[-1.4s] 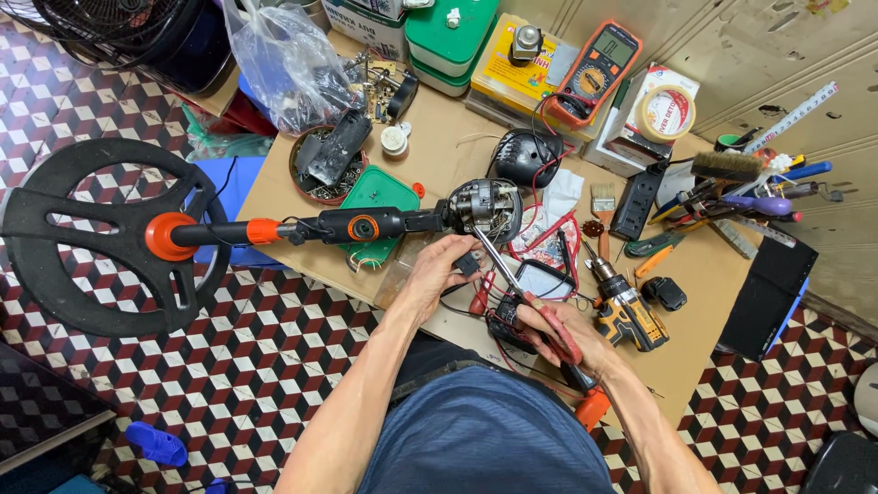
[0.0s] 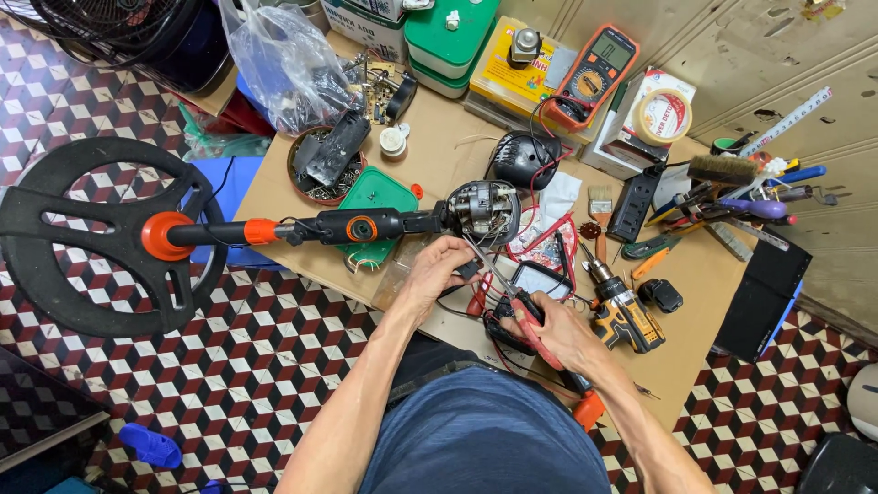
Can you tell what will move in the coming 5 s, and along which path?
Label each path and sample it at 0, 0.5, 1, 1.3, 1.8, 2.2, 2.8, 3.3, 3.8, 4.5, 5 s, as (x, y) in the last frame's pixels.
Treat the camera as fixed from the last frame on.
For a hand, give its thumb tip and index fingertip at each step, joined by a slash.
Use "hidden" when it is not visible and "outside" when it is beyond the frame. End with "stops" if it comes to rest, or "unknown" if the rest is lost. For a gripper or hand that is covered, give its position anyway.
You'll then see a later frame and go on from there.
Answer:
red-handled scissors: (519, 302) (514, 297) (515, 294) (516, 294) (515, 293) (515, 293) (559, 299) (522, 306) (517, 297) (515, 296) (528, 315)
left hand: (469, 251)/(473, 251) (472, 256)/(471, 257) (475, 255)/(475, 257) (475, 256)/(476, 259) (475, 257)/(476, 261) (475, 258)/(476, 260) (474, 259)/(470, 256) (484, 266)/(483, 266) stops
right hand: (503, 322)/(533, 322) (501, 320)/(541, 316) (500, 315)/(538, 313) (502, 315)/(541, 308) (504, 314)/(542, 306) (502, 317)/(544, 305) (543, 317)/(564, 315) (516, 325)/(543, 322) (507, 320)/(546, 315) (506, 321)/(544, 317) (522, 339)/(553, 338)

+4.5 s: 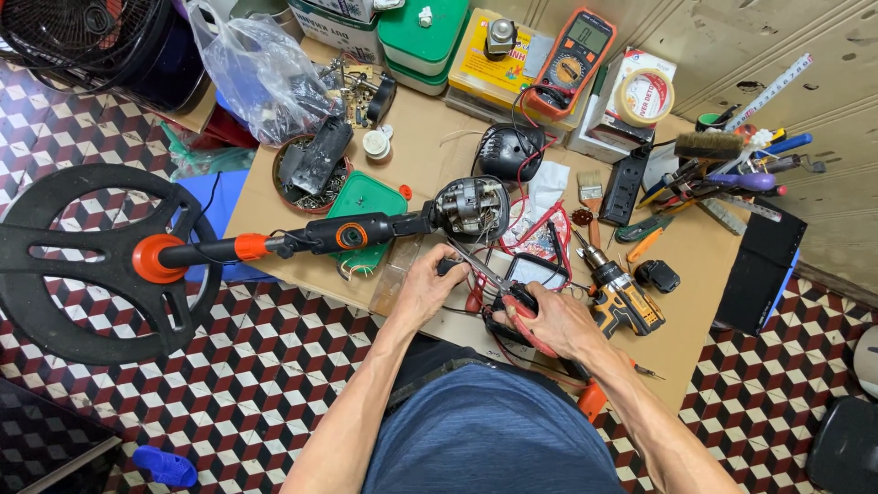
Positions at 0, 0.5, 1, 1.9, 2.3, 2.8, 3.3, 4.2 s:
red-handled scissors: (506, 292) (520, 310) (689, 338) (672, 320) stops
small black capacitor: (446, 266) (446, 269) (476, 292) (423, 308) (432, 313) (444, 320) (452, 300) (501, 286)
left hand: (467, 268)/(463, 264) (469, 271)/(464, 265) (496, 293)/(498, 290) (414, 297)/(419, 288) (434, 312)/(422, 289) (458, 330)/(446, 299) (474, 316)/(472, 288) (517, 286)/(513, 283)
right hand: (497, 319)/(536, 312) (514, 337)/(546, 332) (677, 339)/(677, 360) (558, 286)/(559, 293) (479, 371)/(472, 342) (462, 320)/(458, 318) (532, 291)/(525, 293) (594, 263)/(604, 251)

